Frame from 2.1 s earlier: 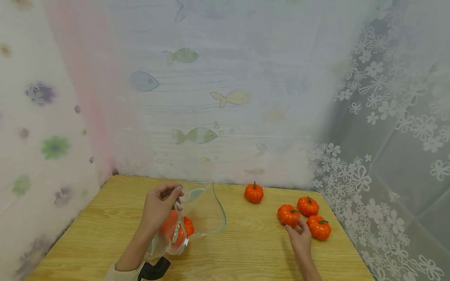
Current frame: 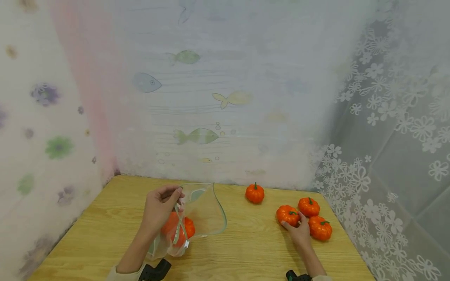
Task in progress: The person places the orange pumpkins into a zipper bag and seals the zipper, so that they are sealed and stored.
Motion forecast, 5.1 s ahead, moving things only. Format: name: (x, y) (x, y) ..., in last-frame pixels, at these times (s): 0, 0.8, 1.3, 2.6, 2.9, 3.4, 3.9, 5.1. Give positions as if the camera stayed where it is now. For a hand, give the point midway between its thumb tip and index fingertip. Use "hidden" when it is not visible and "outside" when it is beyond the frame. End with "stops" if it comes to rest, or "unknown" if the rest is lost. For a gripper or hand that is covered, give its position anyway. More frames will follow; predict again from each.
small orange pumpkin: (288, 216) (285, 212) (270, 216) (251, 222) (249, 222) (243, 223) (234, 219) (204, 210)
right hand: (290, 216) (285, 213) (271, 217) (253, 224) (251, 224) (246, 223) (239, 217) (211, 207)

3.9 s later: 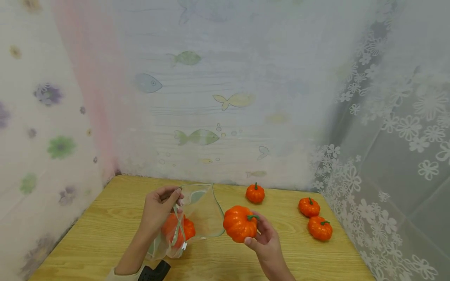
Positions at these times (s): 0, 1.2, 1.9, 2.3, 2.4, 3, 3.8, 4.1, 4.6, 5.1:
small orange pumpkin: (240, 224) (210, 216) (201, 209) (198, 209) (198, 209) (198, 209) (197, 210) (196, 210) (196, 212) (193, 220)
right hand: (244, 221) (215, 211) (205, 205) (202, 205) (202, 205) (201, 204) (199, 206) stops

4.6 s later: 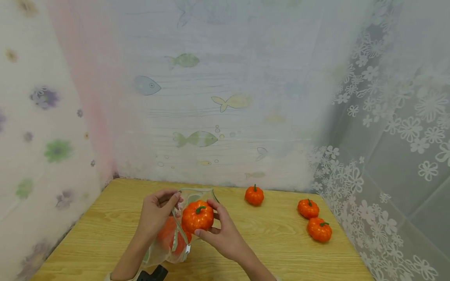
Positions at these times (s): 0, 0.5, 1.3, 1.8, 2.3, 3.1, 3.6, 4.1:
clear zipper bag: (184, 224) (186, 224) (190, 225) (188, 222) (188, 222) (193, 237) (193, 241) (193, 241)
small orange pumpkin: (198, 218) (195, 226) (196, 228) (193, 225) (194, 225) (198, 240) (198, 244) (199, 245)
small orange pumpkin: (319, 230) (319, 230) (319, 230) (319, 230) (319, 230) (328, 234) stops
small orange pumpkin: (172, 234) (171, 233) (172, 235) (171, 231) (171, 232) (176, 248) (176, 253) (176, 253)
left hand: (180, 193) (179, 192) (180, 193) (179, 191) (179, 191) (180, 204) (180, 207) (181, 208)
right hand: (199, 213) (199, 213) (239, 215) (259, 219) (278, 230) (320, 242) (334, 243) (329, 235)

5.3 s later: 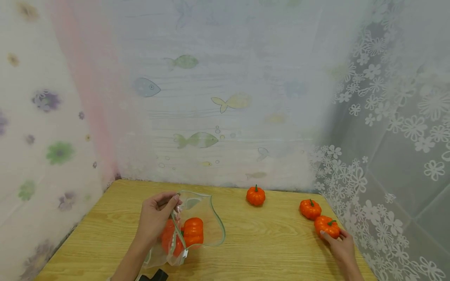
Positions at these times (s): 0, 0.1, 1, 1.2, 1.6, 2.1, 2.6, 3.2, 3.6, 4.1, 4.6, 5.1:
small orange pumpkin: (327, 228) (327, 228) (327, 227) (326, 227) (319, 228) (312, 231) (294, 238) (273, 248) (260, 254) (246, 244) (231, 243) (214, 250)
right hand: (330, 230) (329, 230) (326, 226) (325, 227) (319, 229) (312, 232) (296, 238) (273, 248) (263, 249) (249, 240) (234, 238) (219, 242)

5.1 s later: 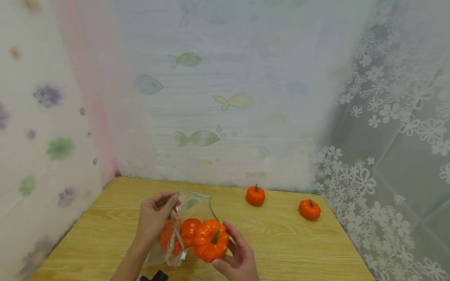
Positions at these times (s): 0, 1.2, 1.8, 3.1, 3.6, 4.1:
clear zipper bag: (186, 228) (178, 232) (178, 232) (180, 228) (181, 227) (183, 225)
small orange pumpkin: (210, 241) (193, 236) (189, 237) (190, 234) (193, 228) (191, 230)
left hand: (177, 195) (181, 197) (184, 198) (188, 196) (188, 196) (182, 190)
right hand: (216, 236) (196, 230) (189, 232) (188, 230) (190, 224) (193, 222)

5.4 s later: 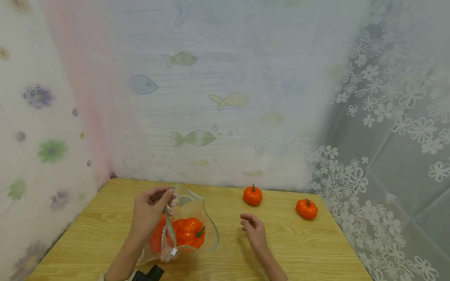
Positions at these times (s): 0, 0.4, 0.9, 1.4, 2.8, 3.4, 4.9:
small orange pumpkin: (252, 196) (252, 196) (252, 196) (252, 195) (256, 194) (255, 194) (236, 210)
right hand: (240, 216) (250, 210) (259, 201) (257, 196) (257, 194) (256, 194) (239, 209)

